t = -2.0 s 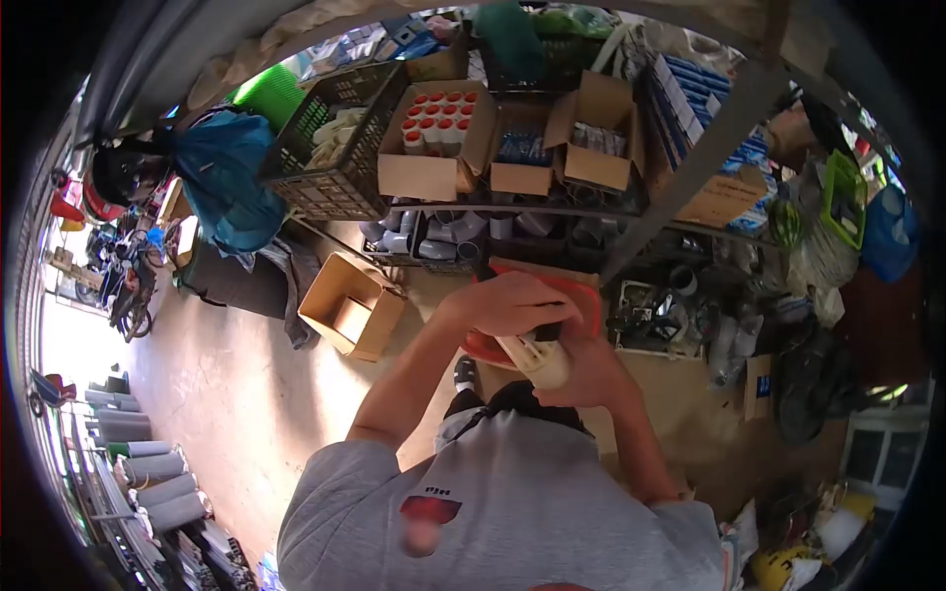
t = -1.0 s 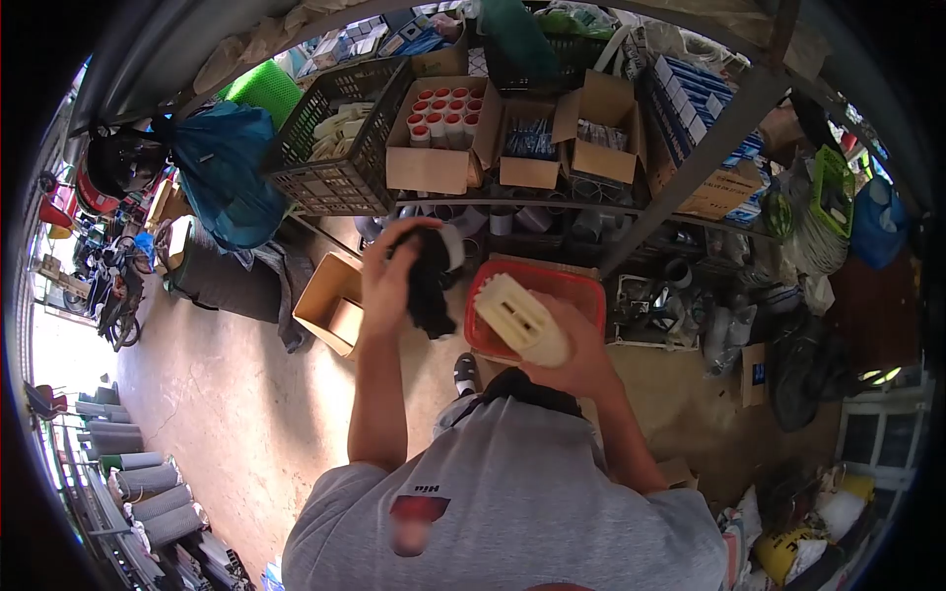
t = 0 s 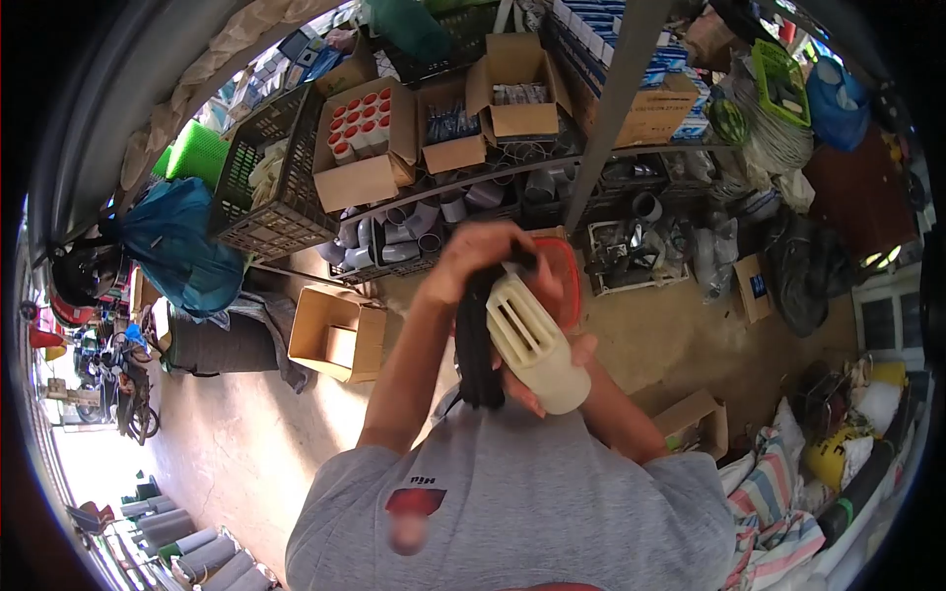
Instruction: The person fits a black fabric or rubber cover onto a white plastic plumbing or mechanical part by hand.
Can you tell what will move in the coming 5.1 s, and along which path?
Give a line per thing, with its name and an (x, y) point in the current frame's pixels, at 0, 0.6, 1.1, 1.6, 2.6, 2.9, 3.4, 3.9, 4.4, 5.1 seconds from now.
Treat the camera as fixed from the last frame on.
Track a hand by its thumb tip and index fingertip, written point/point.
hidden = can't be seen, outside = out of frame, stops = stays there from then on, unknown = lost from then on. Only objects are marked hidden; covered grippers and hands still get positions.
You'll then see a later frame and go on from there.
black cloth with grey trim: (477, 328) (515, 252) (430, 254) (512, 263) (448, 415) (456, 406) (460, 323) (459, 311) (432, 375) (346, 340)
cream slotted plastic foot valve: (535, 344) (516, 301) (487, 334) (472, 336) (547, 310) (553, 300) (542, 299) (527, 298) stops
left hand: (505, 249)/(523, 255) (508, 275)/(505, 222) (395, 216)/(412, 206) (504, 282)/(522, 245) (442, 413)/(440, 409) (451, 406)/(453, 399) (432, 315)/(438, 303) (260, 172)/(262, 161) (297, 168)/(296, 146) (220, 243)/(253, 234)
right hand: (594, 362)/(499, 363) (518, 290)/(512, 264) (496, 330)/(491, 312) (501, 309)/(478, 299) (532, 301)/(546, 301) (535, 295)/(546, 295) (472, 312)/(467, 297) (469, 305)/(479, 315) (455, 421)/(460, 404) (334, 372)/(341, 343)

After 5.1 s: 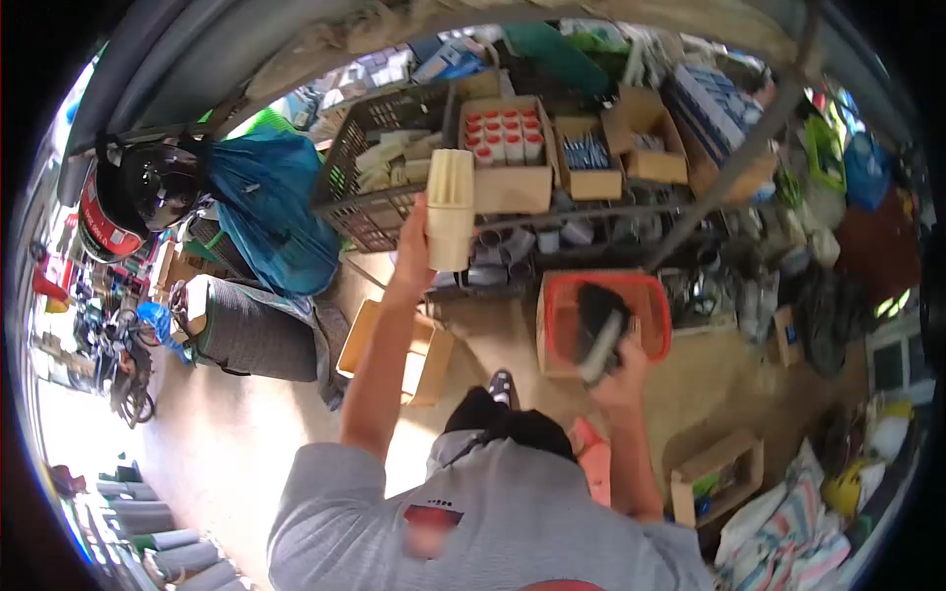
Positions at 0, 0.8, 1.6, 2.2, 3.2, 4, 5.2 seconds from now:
black cloth with grey trim: (600, 325) (658, 348) (662, 410) (663, 386) (672, 364) (595, 405) (582, 440)
cream slotted plastic foot valve: (449, 210) (627, 390) (643, 401) (638, 394) (671, 402) (605, 409) (580, 458)
left hand: (413, 195)/(458, 199) (609, 411)/(626, 367) (627, 419)/(646, 377) (622, 416)/(639, 376) (638, 403)/(648, 368) (583, 458)/(589, 431) (605, 404)/(610, 406)
right hand: (576, 361)/(589, 330) (656, 358)/(673, 332) (640, 402)/(674, 379) (654, 381)/(662, 366) (623, 421)/(670, 381) (651, 384)/(613, 360) (559, 457)/(583, 405)

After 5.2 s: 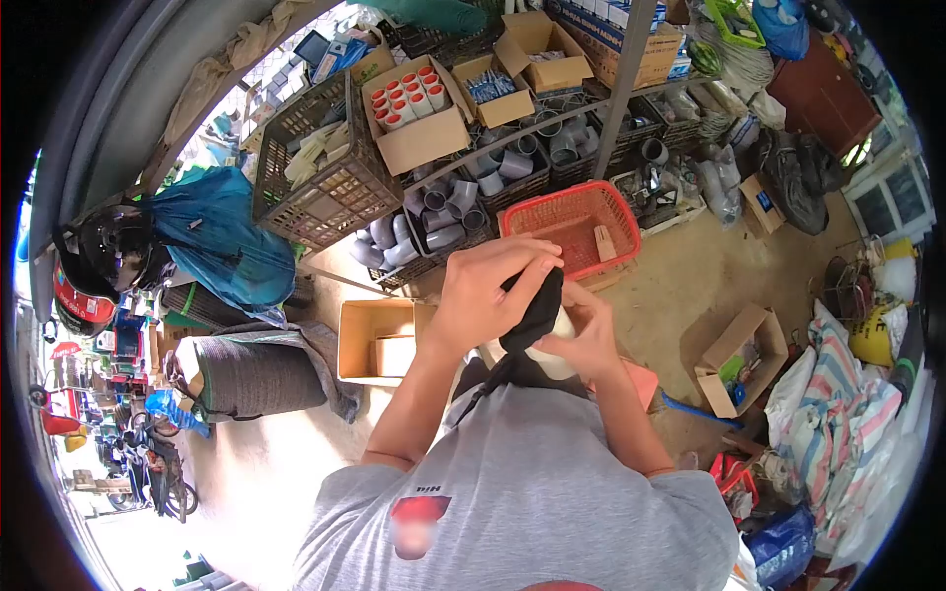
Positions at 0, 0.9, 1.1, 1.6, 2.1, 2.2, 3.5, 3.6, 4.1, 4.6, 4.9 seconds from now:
black cloth with grey trim: (535, 306) (556, 259) (583, 253) (484, 217) (531, 269) (515, 273) (594, 326) (563, 260) (583, 285) (575, 255) (570, 279)
cream slotted plastic foot valve: (554, 340) (560, 312) (581, 287) (539, 315) (557, 315) (567, 264) (590, 272) (552, 332) (575, 242) (602, 246) (590, 278)
left hand: (541, 258)/(549, 261) (577, 229)/(582, 231) (584, 259)/(585, 209) (471, 176)/(501, 174) (526, 254)/(533, 235) (568, 313)/(586, 294) (583, 304)/(620, 279) (557, 240)/(586, 202) (584, 323)/(617, 302) (603, 315)/(629, 312) (543, 247)/(562, 243)
right hand: (531, 344)/(536, 283) (534, 316)/(554, 262) (583, 270)/(586, 235) (552, 306)/(523, 286) (571, 290)/(543, 261) (590, 272)/(571, 233) (596, 282)/(565, 243) (575, 302)/(541, 267) (616, 253)/(574, 227) (623, 256)/(583, 238) (622, 246)/(586, 233)

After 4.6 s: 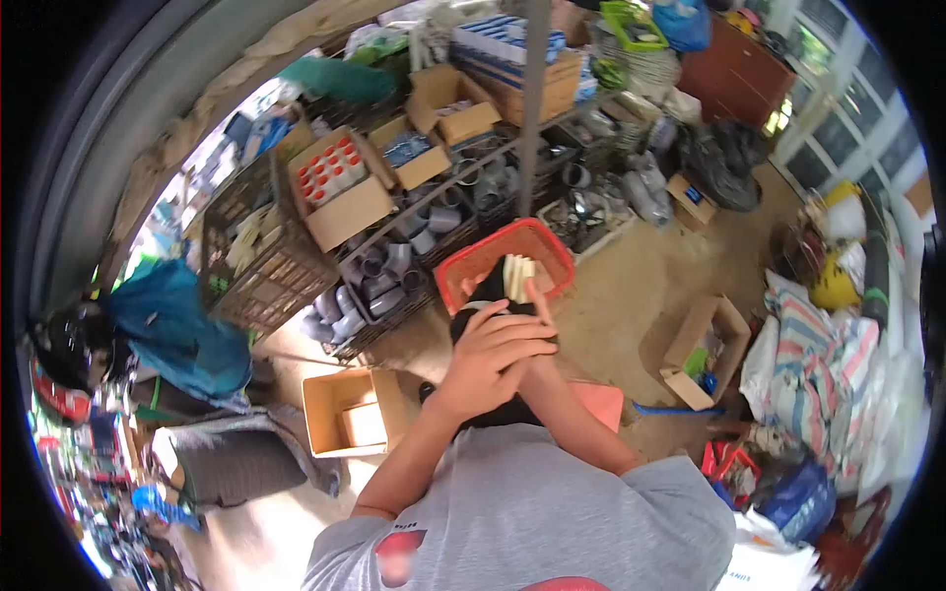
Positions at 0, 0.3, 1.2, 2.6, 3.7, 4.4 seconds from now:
black cloth with grey trim: (488, 304) (486, 327) (460, 332) (501, 256) (561, 221) (501, 397)
cream slotted plastic foot valve: (519, 288) (518, 321) (483, 283) (521, 227) (583, 211) (527, 281)
left hand: (526, 353)/(550, 345) (455, 304)/(473, 297) (428, 320)/(450, 305) (499, 255)/(493, 229) (561, 227)/(561, 206) (508, 394)/(510, 397)
right hand: (541, 292)/(499, 285) (536, 284)/(500, 279) (513, 247)/(480, 239) (524, 211)/(516, 216) (584, 192)/(585, 194) (511, 279)/(512, 275)

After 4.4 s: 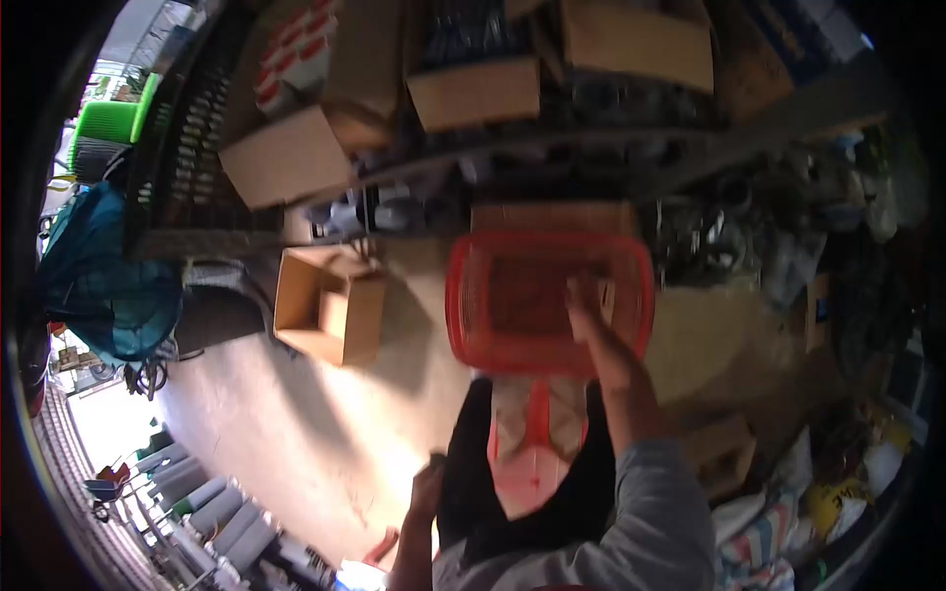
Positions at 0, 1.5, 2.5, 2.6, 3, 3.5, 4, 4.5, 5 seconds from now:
black cloth with grey trim: (438, 464) (576, 542) outside hidden hidden hidden outside hidden hidden
cream slotted plastic foot valve: (582, 300) (565, 313) stops
cream slotted plastic foot valve: hidden hidden hidden hidden hidden hidden hidden outside (553, 553)
left hand: (445, 469)/(449, 465) (204, 175)/(210, 136) unknown
right hand: (565, 283)/(571, 273) (602, 585)/(618, 556) outside unknown

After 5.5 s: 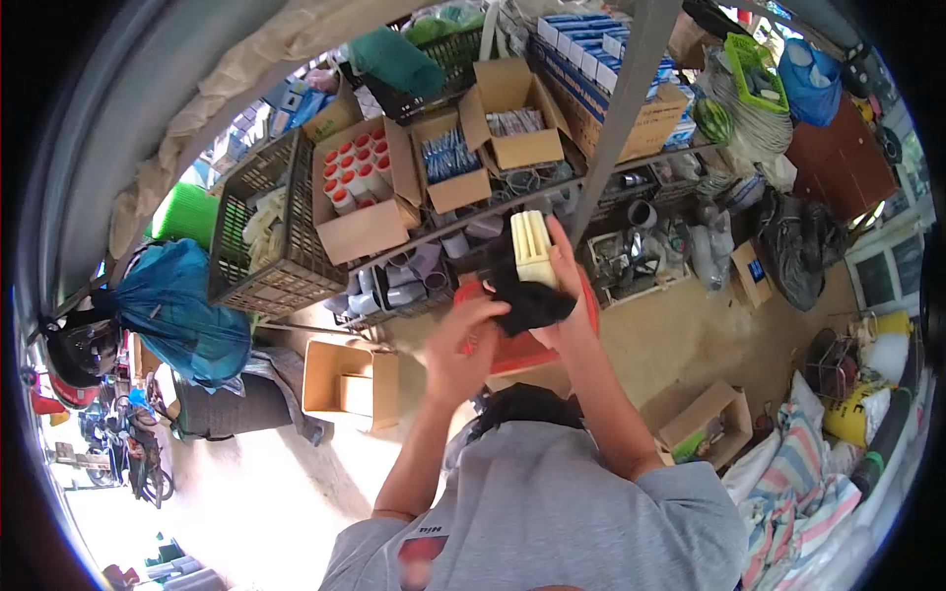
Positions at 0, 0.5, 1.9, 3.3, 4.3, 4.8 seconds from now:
black cloth with grey trim: (529, 301) (525, 289) (515, 338) (591, 353) (571, 312) (607, 336)
cream slotted plastic foot valve: (534, 256) (540, 328) (596, 264) (629, 300) (670, 292) (615, 289)
left hand: (487, 330)/(498, 299) (530, 317)/(532, 283) (509, 361)/(527, 333) (588, 322)/(589, 291) (588, 334)/(582, 279) (621, 339)/(611, 301)
right hand: (562, 249)/(544, 224) (547, 285)/(511, 266) (631, 247)/(590, 229) (651, 247)/(654, 250) (698, 242)/(696, 246) (607, 271)/(614, 280)

